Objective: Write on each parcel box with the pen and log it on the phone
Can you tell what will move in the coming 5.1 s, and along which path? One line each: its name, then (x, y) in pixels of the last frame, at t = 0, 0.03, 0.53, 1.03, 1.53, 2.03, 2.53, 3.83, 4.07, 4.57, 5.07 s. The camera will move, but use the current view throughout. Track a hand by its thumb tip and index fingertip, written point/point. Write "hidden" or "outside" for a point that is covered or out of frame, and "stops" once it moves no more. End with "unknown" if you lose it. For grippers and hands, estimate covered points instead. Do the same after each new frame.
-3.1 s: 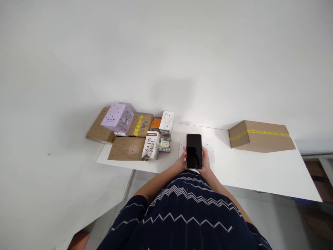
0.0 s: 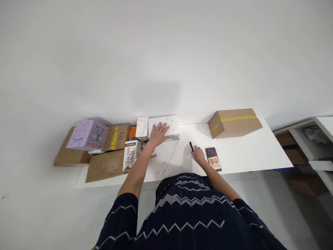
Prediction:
black pen: (191, 147) (192, 147) (247, 143) (254, 135) (247, 150) (218, 162) (215, 153) (214, 161) (214, 163) (231, 154) (209, 147)
brown cardboard box with yellow tape: (235, 123) (235, 123) (235, 123) (227, 124) (214, 131) (188, 150) (184, 148) (186, 155) stops
left hand: (167, 136)/(170, 127) (167, 136)/(170, 127) (192, 141)/(194, 135) unknown
right hand: (193, 151)/(193, 149) (193, 151)/(193, 150) (241, 143)/(239, 142) (248, 127)/(249, 129) (237, 142)/(239, 140) (207, 162)/(210, 161) (208, 147)/(206, 149) unknown

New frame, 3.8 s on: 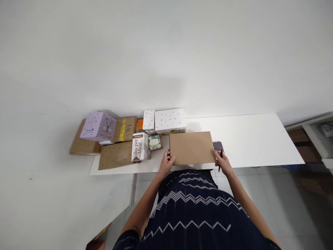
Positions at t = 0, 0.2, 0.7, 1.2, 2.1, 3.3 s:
black pen: (219, 155) (219, 156) (239, 148) (216, 141) (207, 143) (221, 141)
left hand: (174, 156)/(170, 150) (174, 156)/(168, 147) (188, 154)/(190, 149) (196, 154)/(198, 146) (197, 154)/(197, 147) (194, 154)/(196, 148)

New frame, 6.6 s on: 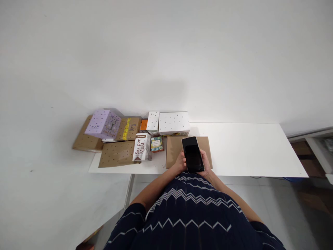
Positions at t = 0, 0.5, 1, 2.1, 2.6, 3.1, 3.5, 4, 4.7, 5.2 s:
smartphone: (193, 154) (193, 154) (194, 154) (226, 164) stops
brown cardboard box with yellow tape: (188, 152) (188, 152) (188, 152) (189, 152) (222, 142) (241, 130) stops
large white dotted box: (174, 123) (174, 123) (174, 123) (174, 123) (174, 123) (174, 123) (174, 125) (186, 134) (187, 136) (187, 139)
left hand: (185, 149)/(191, 151) (184, 148)/(194, 150) (192, 152)/(197, 151) (167, 152)/(169, 154) (203, 150)/(197, 142) (211, 144)/(213, 139) (176, 134)/(172, 127) (172, 139)/(170, 133) (172, 139)/(172, 135) (173, 142)/(172, 137)
right hand: (197, 149)/(187, 149) (197, 149)/(187, 150) (199, 149)/(189, 148) (212, 154)/(209, 156) (248, 148)/(243, 147) (254, 142)/(257, 139) (205, 136)/(203, 135) (199, 136)/(198, 135) (201, 137)/(199, 136) (202, 141)/(200, 138)

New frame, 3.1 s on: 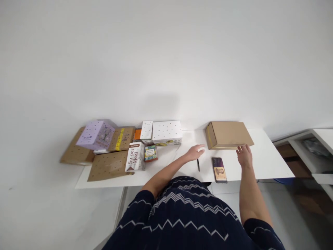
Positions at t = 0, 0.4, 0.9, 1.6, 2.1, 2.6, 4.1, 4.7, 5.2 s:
large white dotted box: (167, 132) (167, 133) (179, 141) (180, 143) (181, 146) (181, 149) (181, 147) (184, 151) (184, 151)
left hand: (204, 150)/(205, 145) (170, 142)/(166, 135) (166, 147)/(164, 142) (166, 147)/(166, 144) (167, 150)/(166, 145) (166, 154)/(166, 153) (163, 156)/(165, 152) (169, 155)/(167, 150) (170, 154)/(165, 147)
right hand: (242, 145)/(245, 142) (197, 142)/(196, 141) (191, 143)/(191, 142) (193, 143)/(192, 143) (195, 147)/(193, 144) (198, 157)/(195, 156) (196, 160)/(194, 156) (203, 154)/(198, 154) (200, 164)/(201, 163)

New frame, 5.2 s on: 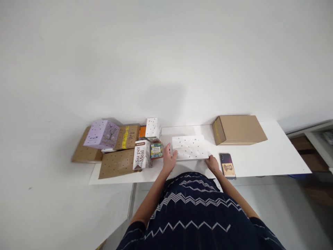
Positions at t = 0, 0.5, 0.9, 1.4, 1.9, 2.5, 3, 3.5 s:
black pen: (207, 159) (222, 144) (204, 139) (200, 139) (198, 138) (200, 138) (220, 142) (209, 157)
left hand: (176, 151)/(170, 143) (192, 150)/(192, 144) (194, 151)/(194, 144) (194, 151)/(193, 143) (193, 152)/(192, 145) stops
right hand: (206, 160)/(208, 159) (217, 145)/(217, 146) (201, 137)/(199, 136) (194, 138)/(193, 138) (193, 138)/(192, 139) (194, 138)/(194, 139) (214, 143)/(212, 145) (209, 158)/(211, 157)

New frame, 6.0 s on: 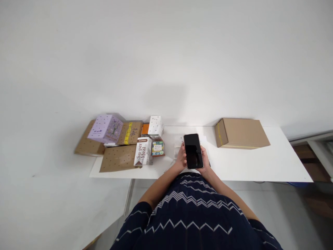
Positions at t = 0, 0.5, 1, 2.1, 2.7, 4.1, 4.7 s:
smartphone: (193, 151) (193, 151) (198, 154) (223, 163) (225, 166) stops
large white dotted box: (190, 147) (190, 147) (188, 147) (201, 130) (213, 129) stops
small white dotted box: (156, 126) (156, 126) (156, 126) (156, 126) (156, 126) (186, 146) (190, 150)
right hand: (198, 147)/(189, 145) (197, 147)/(187, 146) (203, 148)/(193, 146) (219, 165)/(225, 160) (205, 159)/(208, 158) (206, 162)/(206, 163) (207, 161)/(207, 163)

